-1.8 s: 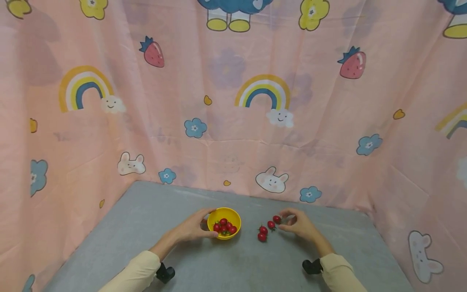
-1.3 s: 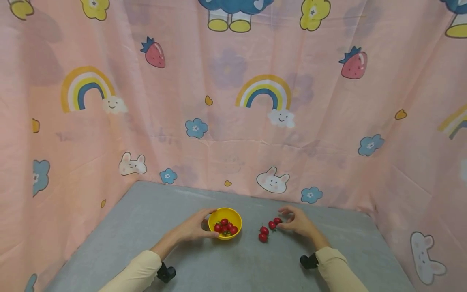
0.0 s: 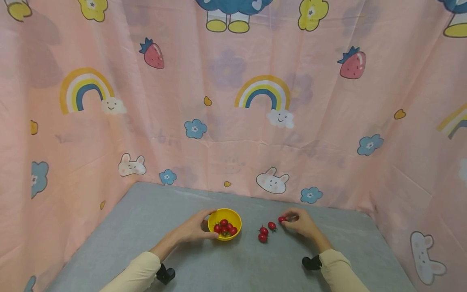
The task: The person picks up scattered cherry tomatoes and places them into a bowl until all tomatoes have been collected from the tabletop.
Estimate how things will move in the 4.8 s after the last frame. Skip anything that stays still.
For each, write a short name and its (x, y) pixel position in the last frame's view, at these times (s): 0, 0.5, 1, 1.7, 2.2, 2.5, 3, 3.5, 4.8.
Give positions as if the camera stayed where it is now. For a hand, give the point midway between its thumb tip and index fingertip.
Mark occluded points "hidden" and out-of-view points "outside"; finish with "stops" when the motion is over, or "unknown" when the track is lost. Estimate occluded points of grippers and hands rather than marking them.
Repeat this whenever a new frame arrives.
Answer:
red cherry tomato: (282, 220) (285, 221) (280, 223) (263, 216) (250, 214) (244, 213) (236, 215) (234, 223) (234, 223)
right hand: (288, 219) (291, 221) (286, 223) (268, 217) (255, 215) (250, 214) (242, 215) (249, 214) (276, 223)

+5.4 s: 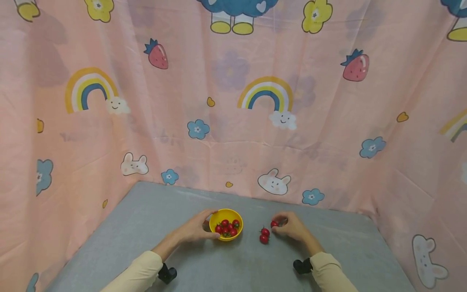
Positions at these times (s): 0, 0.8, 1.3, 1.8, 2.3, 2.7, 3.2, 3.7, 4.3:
red cherry tomato: (274, 225) (277, 218) (273, 217) (263, 218) (254, 217) (245, 214) (236, 215) (234, 220) (234, 220)
right hand: (278, 224) (281, 218) (277, 216) (267, 217) (258, 217) (249, 215) (240, 215) (246, 214) (269, 223)

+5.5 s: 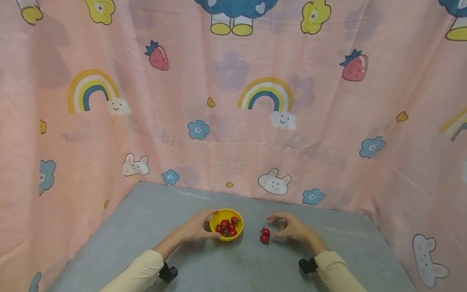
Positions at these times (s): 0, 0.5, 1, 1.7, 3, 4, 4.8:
red cherry tomato: (266, 232) (266, 232) (266, 231) (268, 230) (258, 215) (240, 218) (232, 219)
right hand: (276, 227) (271, 229) (271, 230) (272, 229) (263, 216) (246, 218) (258, 220)

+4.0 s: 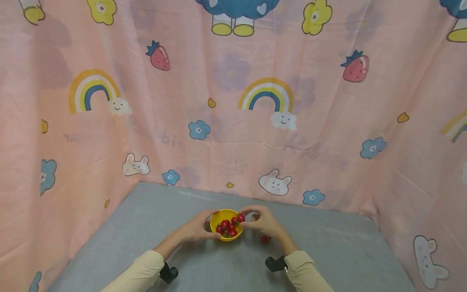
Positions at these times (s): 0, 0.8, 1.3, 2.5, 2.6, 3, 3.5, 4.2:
red cherry tomato: (266, 238) (266, 238) (266, 238) (262, 237) (262, 237) (264, 238) (263, 235) (263, 227)
right hand: (246, 218) (258, 221) (270, 231) (270, 237) (269, 235) (267, 233) (266, 237) (265, 227)

